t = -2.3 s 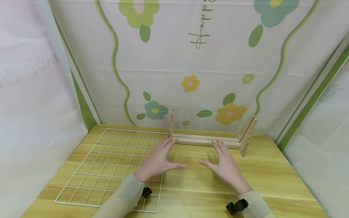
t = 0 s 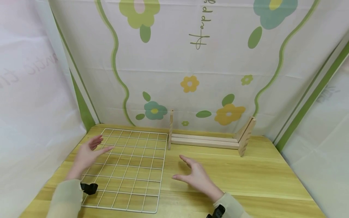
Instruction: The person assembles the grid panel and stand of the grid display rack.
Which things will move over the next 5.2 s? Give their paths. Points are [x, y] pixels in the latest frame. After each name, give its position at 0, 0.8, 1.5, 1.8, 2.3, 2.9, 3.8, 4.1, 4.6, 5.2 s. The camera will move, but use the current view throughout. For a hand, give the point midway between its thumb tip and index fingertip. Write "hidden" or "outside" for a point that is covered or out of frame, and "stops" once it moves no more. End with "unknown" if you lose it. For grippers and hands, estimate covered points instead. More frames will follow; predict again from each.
white wire grid panel: [123, 163] [123, 163] [123, 163] [123, 163] [124, 163] [122, 164] [123, 159] [124, 155] [124, 148] [120, 141]
left hand: [103, 142] [95, 147] [92, 150] [90, 151] [89, 151] [91, 151] [88, 145] [89, 141] [80, 133] [73, 127]
right hand: [177, 167] [168, 168] [162, 170] [162, 169] [164, 168] [161, 169] [161, 165] [162, 162] [162, 158] [163, 153]

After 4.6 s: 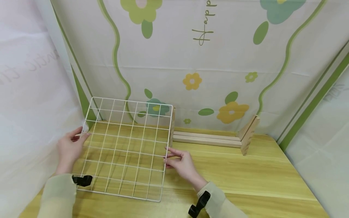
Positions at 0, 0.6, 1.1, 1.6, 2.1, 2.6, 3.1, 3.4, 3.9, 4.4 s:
white wire grid panel: [125, 145] [121, 139] [120, 136] [118, 133] stops
left hand: [82, 130] [75, 125] [72, 122] [69, 122] [67, 122] [67, 122] [62, 123] [65, 119] [84, 118] [90, 117]
right hand: [164, 156] [164, 151] stops

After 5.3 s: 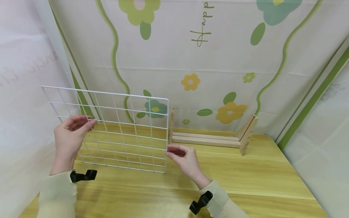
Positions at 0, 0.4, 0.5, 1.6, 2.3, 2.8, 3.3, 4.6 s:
white wire grid panel: [114, 135] [113, 136] [113, 136] [113, 137] [114, 139] stops
left hand: [89, 120] [89, 121] [89, 121] [88, 123] [89, 125] [88, 128] stops
right hand: [165, 152] [175, 151] [177, 150] [207, 144] [214, 144] [230, 138] [250, 132] [254, 120]

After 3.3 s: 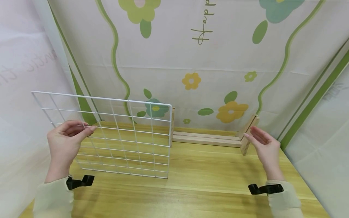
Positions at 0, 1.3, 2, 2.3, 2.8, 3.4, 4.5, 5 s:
wooden rack stand: [207, 139] [207, 139] [207, 140] [208, 142] [208, 144] [208, 145] [200, 149] [195, 148]
right hand: [251, 132] [256, 120] [257, 124] [260, 127] [260, 131] [261, 131] [253, 134] [250, 134]

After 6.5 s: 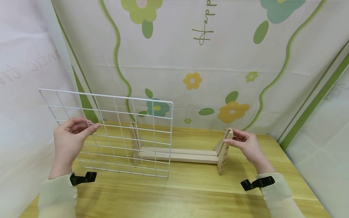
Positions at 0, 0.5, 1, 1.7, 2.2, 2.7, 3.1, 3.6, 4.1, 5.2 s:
white wire grid panel: [116, 139] [115, 139] [116, 139] [116, 139] [116, 139] [116, 139] [119, 138] [130, 137] [137, 136] [151, 136]
wooden rack stand: [179, 156] [175, 157] [172, 157] [172, 157] [172, 157] [172, 157] [172, 156] [172, 157] [172, 157] hidden
left hand: [91, 126] [91, 126] [91, 126] [91, 126] [91, 126] [91, 126] [94, 124] [106, 122] [114, 121] [130, 119]
right hand: [229, 135] [225, 138] [222, 138] stops

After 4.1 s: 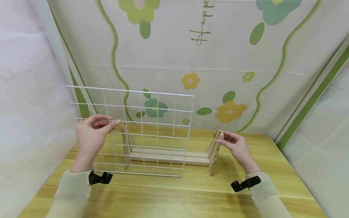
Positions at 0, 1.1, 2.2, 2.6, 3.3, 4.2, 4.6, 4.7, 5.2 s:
white wire grid panel: [136, 136] [150, 135] [162, 132] [166, 133] [167, 126] [170, 117] [170, 114] [170, 114] [172, 109]
left hand: [112, 121] [128, 119] [143, 115] [145, 115] [146, 108] [149, 99] [150, 96] [150, 95] [152, 90]

